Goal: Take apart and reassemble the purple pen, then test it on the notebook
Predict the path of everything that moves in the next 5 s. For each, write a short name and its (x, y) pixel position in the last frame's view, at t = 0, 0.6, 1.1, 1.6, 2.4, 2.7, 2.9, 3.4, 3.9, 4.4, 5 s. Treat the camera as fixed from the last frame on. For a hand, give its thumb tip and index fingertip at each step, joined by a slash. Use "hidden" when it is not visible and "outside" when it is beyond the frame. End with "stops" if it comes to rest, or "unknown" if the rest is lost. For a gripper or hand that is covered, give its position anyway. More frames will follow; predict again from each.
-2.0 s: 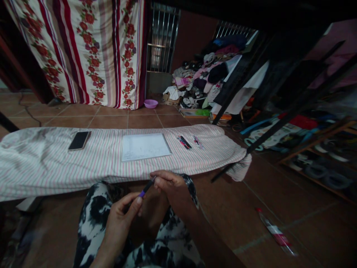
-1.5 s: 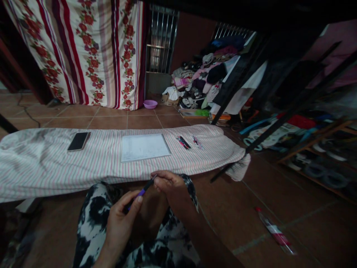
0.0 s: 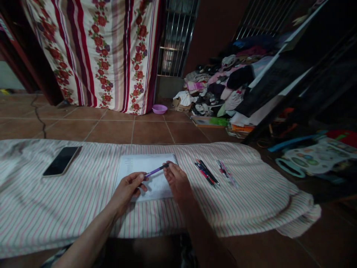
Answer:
purple pen with black grip: (151, 173) (147, 170) (145, 170) (141, 171) stops
left hand: (146, 174)/(147, 177) (149, 170)/(150, 167) (147, 171)/(147, 169) (142, 171)/(144, 168) stops
right hand: (168, 164)/(167, 163) (164, 165)/(163, 163) (162, 166)/(161, 163) stops

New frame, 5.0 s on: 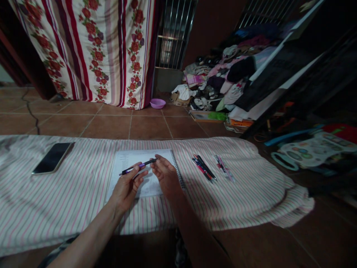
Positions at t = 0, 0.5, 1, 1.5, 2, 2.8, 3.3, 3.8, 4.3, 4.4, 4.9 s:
purple pen with black grip: (137, 167) (137, 168) (137, 167) (137, 167) (136, 167) (137, 168) (137, 168) (137, 169) (138, 168) (139, 169) (146, 170)
left hand: (140, 168)/(140, 164) (139, 169)/(140, 163) (139, 168)/(140, 164) (139, 169)/(140, 164) (137, 169)/(139, 164) (139, 169)/(139, 164) (138, 169)/(140, 166) (138, 169)/(139, 167) (140, 169)/(140, 165) (141, 170)/(140, 165) (145, 171)/(146, 167)

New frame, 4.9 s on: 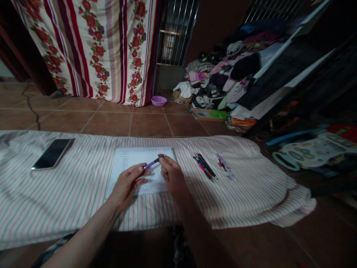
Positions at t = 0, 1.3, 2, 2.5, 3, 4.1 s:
left hand: (146, 169)/(147, 165) (148, 173)/(151, 171) (149, 170)/(151, 176) stops
right hand: (159, 159)/(158, 157) (153, 161)/(150, 163) (155, 160)/(150, 159) (152, 162)/(151, 163) (154, 161)/(152, 165) (159, 164)/(159, 162)

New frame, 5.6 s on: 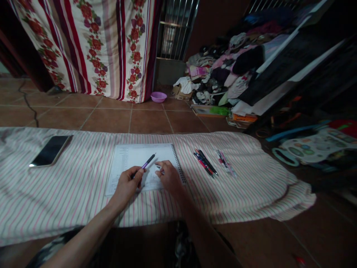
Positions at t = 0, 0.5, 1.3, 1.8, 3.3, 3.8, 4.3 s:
right hand: (158, 172)/(155, 164) (157, 162)/(154, 162) (153, 162)/(154, 161) (155, 161)/(153, 158) (154, 161)/(155, 162) (158, 160)/(153, 156) (156, 160)/(152, 157)

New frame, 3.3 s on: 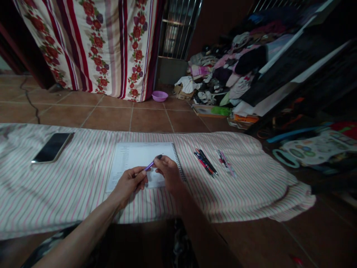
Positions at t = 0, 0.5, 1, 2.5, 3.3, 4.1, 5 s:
left hand: (150, 172)/(151, 174) (149, 171)/(152, 173) (149, 171)/(152, 173) (150, 171)/(151, 175) (146, 169)/(148, 173) (130, 181)/(131, 183) (130, 180)/(129, 184)
right hand: (155, 159)/(156, 160) (159, 158)/(154, 155) (157, 159)/(153, 155) (154, 160)/(152, 158) (153, 165)/(152, 158) (146, 174)/(142, 173) (148, 172)/(145, 170)

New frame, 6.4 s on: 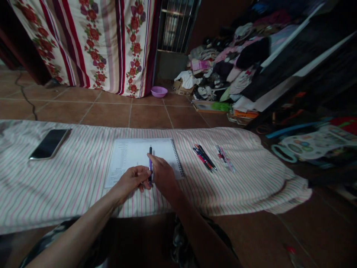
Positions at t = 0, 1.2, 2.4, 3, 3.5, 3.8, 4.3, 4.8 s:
purple pen with black grip: (151, 165) (150, 169) (139, 166) (145, 168) stops
left hand: (154, 170)/(151, 179) (151, 174)/(151, 178) (142, 168)/(143, 169) (149, 169)/(146, 176) stops
right hand: (152, 166)/(146, 155) (156, 157)/(152, 157) (159, 160)/(156, 158) (163, 153)/(161, 151) (162, 154)/(160, 152) (161, 155)/(158, 153) (160, 156)/(157, 154) (159, 157)/(156, 155)

